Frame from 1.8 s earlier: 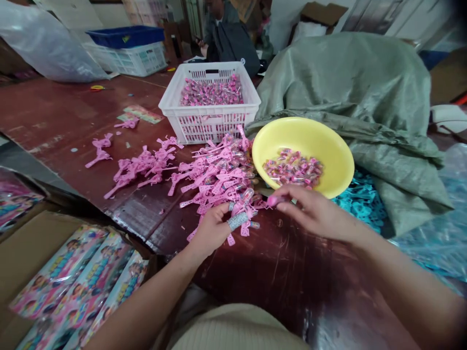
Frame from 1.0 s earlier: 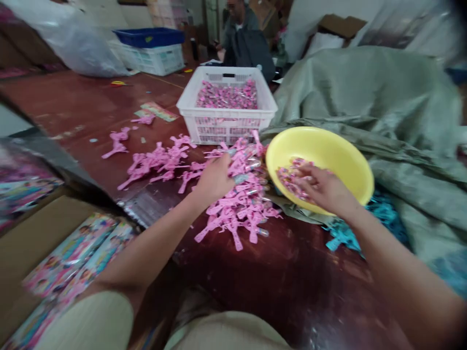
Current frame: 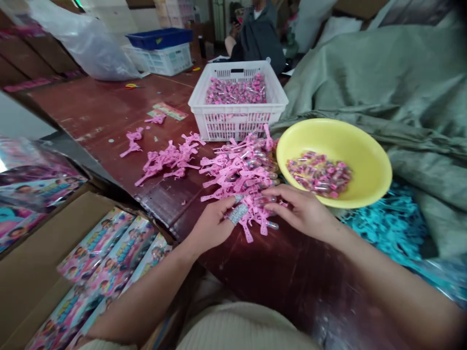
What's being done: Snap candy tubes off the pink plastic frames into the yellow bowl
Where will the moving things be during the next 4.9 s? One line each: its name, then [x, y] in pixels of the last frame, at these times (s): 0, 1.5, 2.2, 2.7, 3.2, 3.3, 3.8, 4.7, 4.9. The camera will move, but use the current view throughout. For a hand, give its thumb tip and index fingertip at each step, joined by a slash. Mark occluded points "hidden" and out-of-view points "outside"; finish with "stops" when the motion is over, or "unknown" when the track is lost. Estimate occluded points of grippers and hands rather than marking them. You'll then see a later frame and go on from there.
pink plastic frame: [247, 204] [262, 210] [245, 172] hidden hidden hidden hidden hidden hidden
pink plastic frame: hidden hidden hidden [175, 166] [206, 185] [240, 203] [268, 219] [272, 218] [257, 198]
candy tube with pink cap: hidden [290, 203] [262, 173] hidden hidden hidden hidden hidden hidden
candy tube with pink cap: hidden hidden hidden hidden [318, 169] [288, 199] [279, 218] [282, 218] [272, 190]
left hand: [243, 210]/[243, 216] [270, 214]/[264, 213] [252, 183]/[243, 175] [180, 172]/[173, 161] [219, 199]/[220, 194] [236, 210]/[237, 210] [252, 227]/[266, 222] [257, 220]/[266, 217] [251, 201]/[258, 203]
right hand: [272, 209]/[265, 195] [301, 209]/[294, 198] [311, 185]/[298, 191] [323, 181]/[322, 174] [311, 183]/[306, 175] [296, 205]/[290, 194] [282, 227]/[274, 214] [285, 220]/[287, 226] [303, 181]/[298, 189]

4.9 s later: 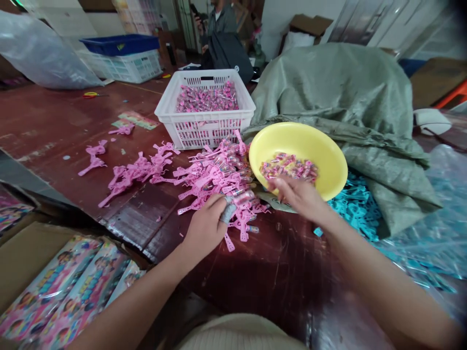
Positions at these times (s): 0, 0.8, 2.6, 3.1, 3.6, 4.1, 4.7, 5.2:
pink plastic frame: [229, 207] [243, 220] hidden hidden hidden hidden hidden hidden
pink plastic frame: hidden hidden [162, 189] [241, 232] [227, 217] [237, 219] [242, 224] [223, 160]
candy tube with pink cap: hidden hidden [296, 169] [252, 225] [234, 202] [240, 204] [255, 210] [234, 150]
candy tube with pink cap: hidden hidden hidden hidden [304, 168] [264, 209] [258, 218] [237, 162]
left hand: [224, 211]/[231, 212] [250, 225]/[242, 226] [170, 196]/[165, 189] [234, 237]/[239, 242] [228, 219]/[230, 219] [244, 225]/[241, 224] [238, 228]/[237, 228] [224, 172]/[217, 161]
right hand: [271, 185]/[269, 192] [259, 226]/[252, 216] [289, 174]/[287, 167] [256, 231]/[248, 219] [296, 175]/[298, 168] [273, 213]/[259, 201] [258, 219]/[256, 233] [273, 178]/[274, 185]

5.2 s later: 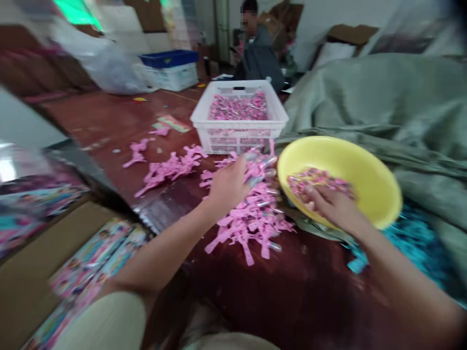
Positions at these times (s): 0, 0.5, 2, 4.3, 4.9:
pink plastic frame: hidden [180, 167] [266, 227] hidden hidden
left hand: [254, 181]/[248, 169] [183, 173]/[182, 163] [265, 230]/[264, 234] [164, 184]/[160, 182] [161, 186]/[162, 183]
right hand: [305, 194]/[304, 200] [306, 192]/[302, 191] [310, 201]/[306, 205] [307, 202]/[302, 190] unknown

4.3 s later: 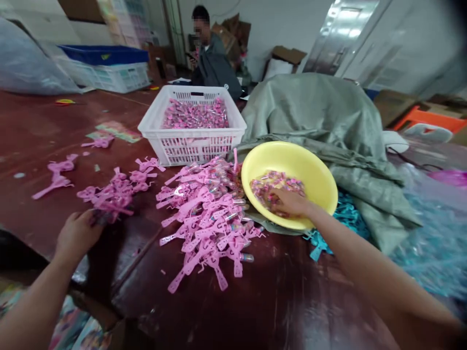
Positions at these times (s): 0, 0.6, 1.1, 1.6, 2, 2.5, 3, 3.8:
pink plastic frame: [108, 208] [93, 216] [226, 275] [249, 273] [254, 269] [242, 265] [232, 263] [241, 271]
candy tube with pink cap: hidden hidden [243, 270] [261, 274] [263, 268] [255, 256] [235, 243] [250, 252]
left hand: [105, 217]/[100, 215] [96, 224]/[98, 219] [219, 288]/[227, 279] [228, 288]/[249, 265] [242, 275]/[251, 262] [231, 268]/[238, 261] [241, 271]/[234, 265] [251, 281]/[246, 270]

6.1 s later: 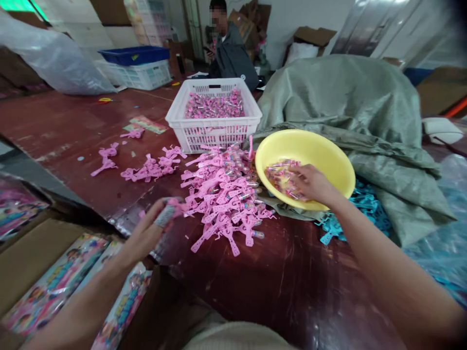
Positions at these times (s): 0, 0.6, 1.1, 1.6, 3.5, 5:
pink plastic frame: hidden [258, 251] [252, 243] [246, 227] hidden hidden
pink plastic frame: [151, 220] [151, 220] [151, 220] [151, 220] hidden [253, 234]
candy tube with pink cap: hidden [271, 245] [260, 238] [251, 212] hidden hidden
right hand: [290, 182]/[287, 173] [273, 253]/[263, 240] [267, 241]/[267, 240] unknown

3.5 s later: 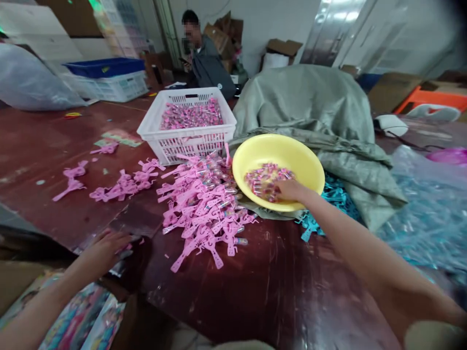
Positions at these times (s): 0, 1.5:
right hand: [272, 195]/[276, 192] [250, 231]/[251, 242]

